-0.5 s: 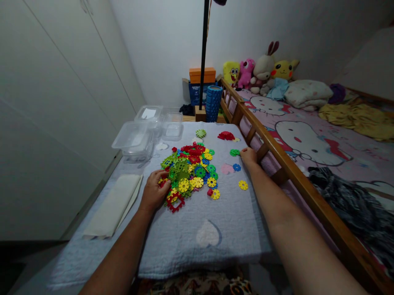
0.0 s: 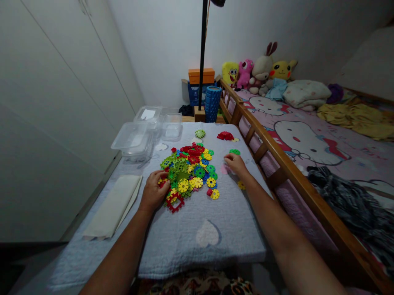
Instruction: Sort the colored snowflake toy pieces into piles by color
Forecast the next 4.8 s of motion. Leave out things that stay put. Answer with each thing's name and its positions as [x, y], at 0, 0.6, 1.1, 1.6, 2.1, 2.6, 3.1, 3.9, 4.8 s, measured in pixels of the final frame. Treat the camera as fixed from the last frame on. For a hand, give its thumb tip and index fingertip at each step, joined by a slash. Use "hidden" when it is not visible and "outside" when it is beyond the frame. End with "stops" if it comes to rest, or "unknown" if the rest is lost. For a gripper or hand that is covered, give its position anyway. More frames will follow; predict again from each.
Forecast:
green snowflake piece: [211, 169] [211, 169] [213, 169] [230, 153] [235, 155] stops
blue snowflake piece: hidden hidden hidden [213, 169] [213, 169] [213, 169] [212, 169] [243, 167] [242, 168]
right hand: [226, 159]/[224, 159] [213, 169]/[213, 166] [214, 168]/[216, 165] [230, 152]/[232, 151] [233, 151]/[235, 148] [221, 165]/[219, 163] [213, 171]/[212, 168] [246, 164]/[244, 165] [244, 186]/[243, 183]

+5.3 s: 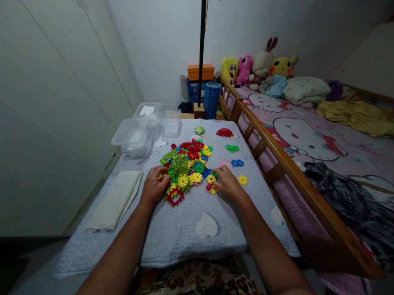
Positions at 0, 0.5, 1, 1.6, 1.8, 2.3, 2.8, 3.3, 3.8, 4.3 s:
yellow snowflake piece: [211, 179] [211, 178] [223, 178] [246, 185] stops
green snowflake piece: [215, 174] [215, 174] [215, 174] [215, 174] [215, 174] [216, 173] [224, 163] [237, 148] stops
right hand: [213, 182]/[210, 174] [214, 183]/[211, 176] [224, 178]/[225, 177] [246, 182]/[247, 182] [244, 177]/[244, 175] [218, 177]/[214, 171] [226, 162]/[227, 162] [238, 147]/[240, 147] [239, 148]/[240, 148] [213, 175]/[212, 170]

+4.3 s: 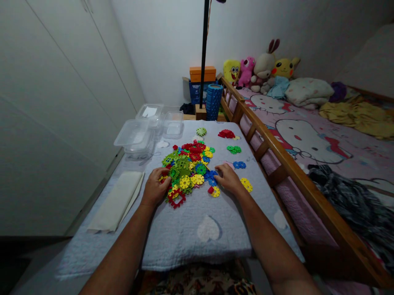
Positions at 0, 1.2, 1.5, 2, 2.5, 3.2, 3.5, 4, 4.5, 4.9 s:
blue snowflake piece: [214, 175] [239, 164] stops
small red cube piece: [211, 190] [211, 190] [211, 190] [211, 190] [211, 189] [228, 140] [225, 137] stops
right hand: [215, 177]/[214, 172] [244, 165]/[243, 164] [246, 174]/[245, 176] [240, 179]/[240, 180] [213, 191]/[211, 189] [227, 142]/[228, 141] [226, 139]/[226, 138] [227, 139]/[226, 139] unknown

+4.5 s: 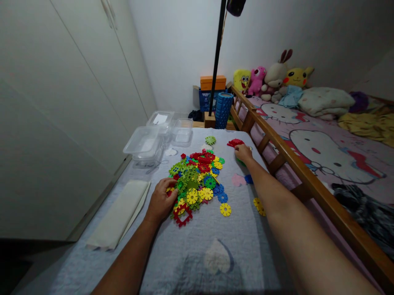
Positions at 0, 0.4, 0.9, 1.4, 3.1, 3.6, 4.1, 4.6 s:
blue snowflake piece: [223, 197] [223, 197] [223, 197] [223, 197] [254, 179] [255, 180] stops

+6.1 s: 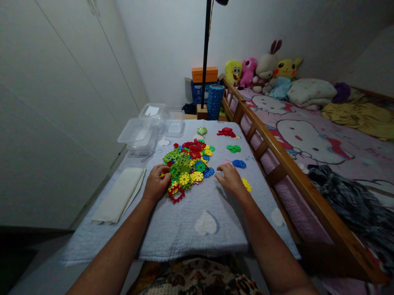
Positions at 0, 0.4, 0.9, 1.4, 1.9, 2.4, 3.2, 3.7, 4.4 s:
blue snowflake piece: [210, 171] [209, 171] [210, 171] [209, 172] [239, 164] [238, 166] stops
blue snowflake piece: hidden hidden hidden hidden [211, 171] [211, 171] [210, 171] [218, 168] [243, 165]
right hand: [217, 175]/[216, 171] [207, 174]/[209, 170] [210, 175]/[210, 169] [212, 174]/[212, 174] [243, 166]/[244, 165] [240, 166]/[241, 165] [208, 173]/[209, 168] [220, 167]/[217, 168] [246, 164]/[245, 165]

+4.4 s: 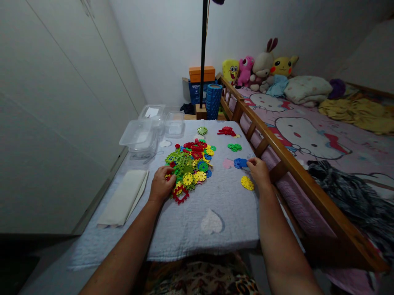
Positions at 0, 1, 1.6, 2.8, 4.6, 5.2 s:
green gear-shaped piece: [203, 166] [203, 166] [203, 165] [235, 147] stops
right hand: [248, 162]/[247, 163] [229, 163]/[227, 163] [205, 169]/[205, 164] [238, 147]/[238, 145] [241, 145]/[242, 146] [242, 146]/[242, 145]

